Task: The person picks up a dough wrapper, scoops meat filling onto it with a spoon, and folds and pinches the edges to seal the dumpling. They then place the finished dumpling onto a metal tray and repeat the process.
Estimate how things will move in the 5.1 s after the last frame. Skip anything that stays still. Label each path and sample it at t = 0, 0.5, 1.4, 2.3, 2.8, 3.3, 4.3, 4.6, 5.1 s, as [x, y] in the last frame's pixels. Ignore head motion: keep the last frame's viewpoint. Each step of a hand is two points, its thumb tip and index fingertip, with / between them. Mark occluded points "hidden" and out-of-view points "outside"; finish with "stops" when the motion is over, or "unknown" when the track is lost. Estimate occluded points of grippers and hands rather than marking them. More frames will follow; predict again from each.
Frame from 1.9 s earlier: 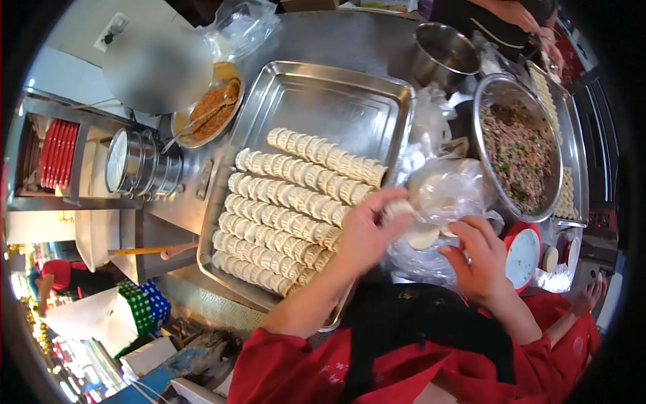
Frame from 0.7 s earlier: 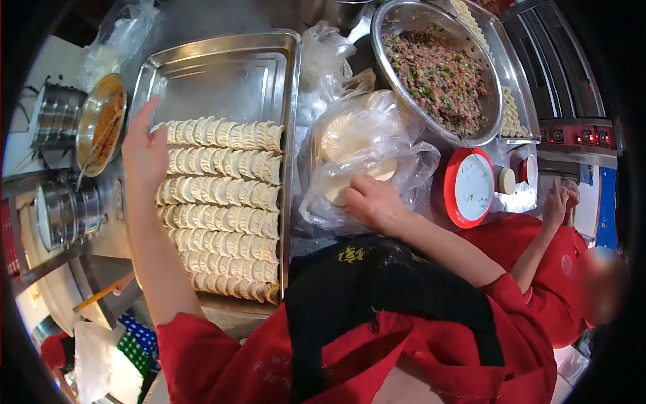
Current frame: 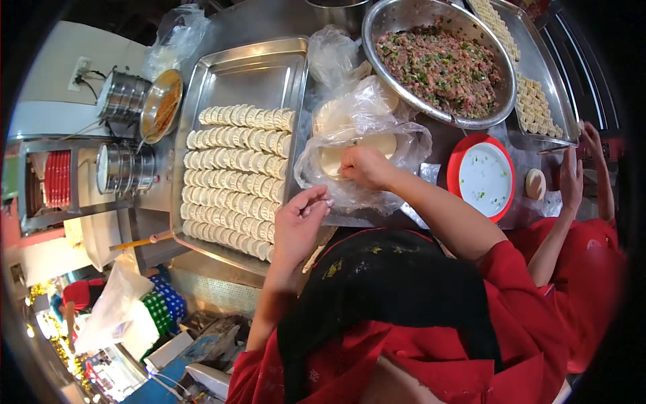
dough wrapper folded into a dumpling: [336, 162] [363, 159] [422, 130] [416, 133] [418, 113] [424, 105] [434, 143] [426, 164] [439, 176]
metal spoon: [451, 116] [451, 116] [448, 89] [448, 103] [459, 86] [432, 115] [455, 156] [492, 189] [491, 194]
left hand: [324, 204]/[323, 188] [337, 161]/[363, 156] [394, 166]/[425, 131] [411, 134]/[415, 130] [404, 106]/[415, 107] [393, 92]/[420, 89] [406, 123]/[436, 127] [408, 145]/[426, 148] [414, 151]/[439, 155]
right hand: [346, 174]/[348, 172] [415, 154]/[422, 150] [465, 103]/[471, 104] [469, 113]/[463, 108] [480, 91]/[473, 91] [454, 150]/[455, 132] [478, 188]/[477, 177] [494, 215]/[497, 210] [497, 223]/[500, 214]

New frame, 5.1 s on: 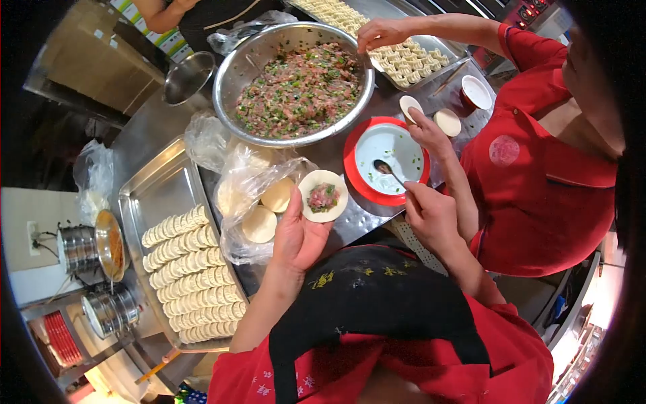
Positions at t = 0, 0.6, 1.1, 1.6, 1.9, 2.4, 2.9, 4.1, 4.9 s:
dough wrapper folded into a dumpling: [323, 196] [291, 221] [285, 239] [253, 200] [241, 199] [252, 251] [260, 285] [259, 274] [267, 276]
metal spoon: [390, 173] [303, 182] [263, 217] [307, 127] [318, 133] stops
left hand: [292, 190]/[317, 177] [253, 210]/[282, 193] [231, 222]/[278, 208] [204, 214]/[244, 182] [195, 217]/[234, 180] [233, 247]/[233, 225] [260, 302]/[253, 285] [272, 284]/[259, 272] [275, 285]/[263, 273]
right hand: [409, 194]/[407, 184] [333, 197]/[324, 187] [287, 204]/[278, 203] [310, 131]/[315, 130] [270, 196]/[270, 188] [270, 252]/[272, 245] [301, 268]/[295, 247] [272, 272]/[266, 261] [287, 270]/[273, 261]

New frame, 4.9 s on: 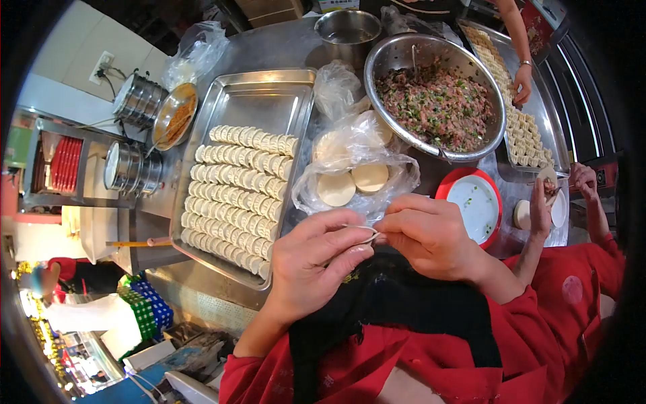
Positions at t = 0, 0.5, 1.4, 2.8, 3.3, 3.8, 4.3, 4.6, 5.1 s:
dough wrapper folded into a dumpling: [363, 235] [373, 244] [373, 249] [376, 244] [378, 247] [389, 252] [380, 263] [378, 253] [336, 224]
left hand: [364, 248]/[366, 231] [366, 253]/[371, 239] [371, 258]/[374, 244] [368, 250]/[373, 234] [362, 254]/[372, 241] [367, 244]/[380, 227] [361, 244]/[379, 219] [369, 247]/[371, 200] [354, 236]/[355, 200]
right hand: [382, 242]/[381, 226] [383, 247]/[385, 233] [386, 249]/[383, 234] [387, 246]/[387, 230] [382, 246]/[383, 235] [387, 242]/[387, 231] [384, 244]/[383, 236] [381, 230]/[378, 219] [362, 235]/[364, 222]

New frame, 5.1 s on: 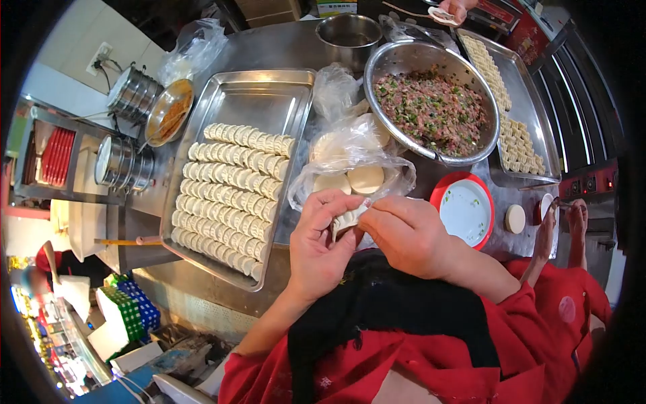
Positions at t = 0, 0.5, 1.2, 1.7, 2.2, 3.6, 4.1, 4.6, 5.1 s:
dough wrapper folded into a dumpling: [347, 219] [322, 217] [290, 179] [206, 132] [220, 132] [203, 133] stops
round dough wrapper: [331, 184] [331, 184] [331, 184] [331, 184] [331, 184] [342, 192] [366, 210] [366, 216] [362, 213]
left hand: [356, 235]/[360, 198] [336, 230]/[337, 194] [292, 184]/[296, 170] [201, 130]/[201, 120] [211, 122]/[216, 117] [345, 214]/[334, 201] [370, 227]/[363, 207] [358, 210]/[359, 204] [355, 202]/[360, 201]
right hand: [365, 233]/[369, 220] [335, 227]/[329, 211] [310, 187]/[312, 174] [317, 200]/[317, 189] [317, 202]/[318, 196] [346, 189]/[350, 195] [369, 212]/[371, 207] [370, 210]/[366, 206] [365, 217]/[360, 203]

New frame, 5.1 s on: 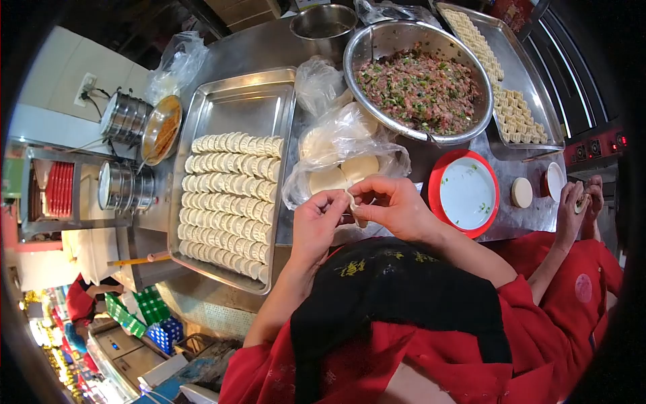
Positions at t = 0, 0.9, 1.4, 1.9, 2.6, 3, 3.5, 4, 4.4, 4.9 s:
round dough wrapper: [354, 207] [361, 196] [356, 172] [378, 198] [385, 155] [385, 148] [389, 143] [388, 144] [388, 145] [385, 151]
round dough wrapper: [358, 213] [366, 200] [384, 199] [328, 182] stops
metal spoon: [429, 135] [429, 135] [429, 135] [432, 125] [423, 113] [422, 117] [410, 118] [410, 119] [414, 132] [390, 147]
left hand: [345, 197]/[351, 195] [357, 202]/[356, 188] [342, 177]/[335, 162] [368, 185]/[388, 183] [379, 142]/[386, 143] [375, 131]/[386, 136] [372, 120]/[393, 126] [372, 122]/[395, 128] [372, 128]/[394, 132] [364, 132]/[391, 137]
right hand: [356, 211]/[350, 197] [366, 208]/[361, 177] [397, 191]/[384, 160] [435, 153]/[436, 141] [433, 133]/[434, 132] [433, 131]/[437, 136] [431, 143]/[424, 131] [430, 152]/[428, 128] [428, 173]/[429, 150] [410, 180]/[403, 163]

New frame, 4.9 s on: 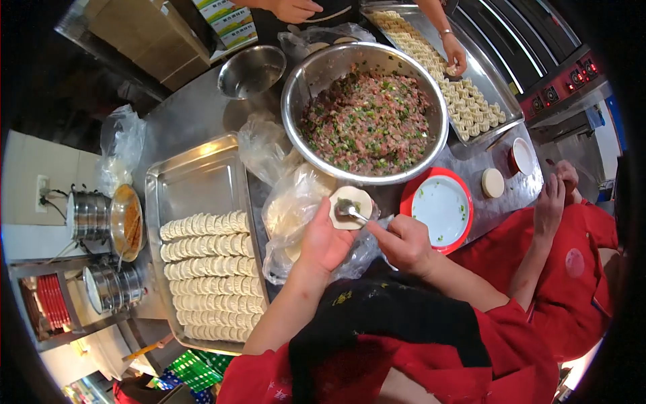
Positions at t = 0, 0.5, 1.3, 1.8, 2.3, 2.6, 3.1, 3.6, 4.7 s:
round dough wrapper: [349, 208] [356, 212] [365, 216] [381, 220] [362, 241] [345, 240] [335, 213] [332, 221] [330, 296]
metal spoon: [354, 213] [386, 193] [446, 219] [430, 232] [394, 216] [367, 207] [385, 157] [396, 178] [396, 178]
left hand: [323, 196]/[352, 190] [335, 202]/[354, 195] [345, 205]/[362, 198] [361, 210]/[382, 200] [323, 217]/[364, 212] [299, 211]/[346, 210] [288, 200]/[335, 190] [279, 226]/[319, 196] [332, 306]/[331, 285]
right hand: [382, 235]/[371, 224] [407, 226]/[403, 209] [452, 244]/[455, 229] [452, 260]/[449, 249] [421, 236]/[413, 228] [397, 217]/[388, 211] [403, 171]/[400, 166] [375, 249]/[366, 240] [367, 294]/[368, 274]

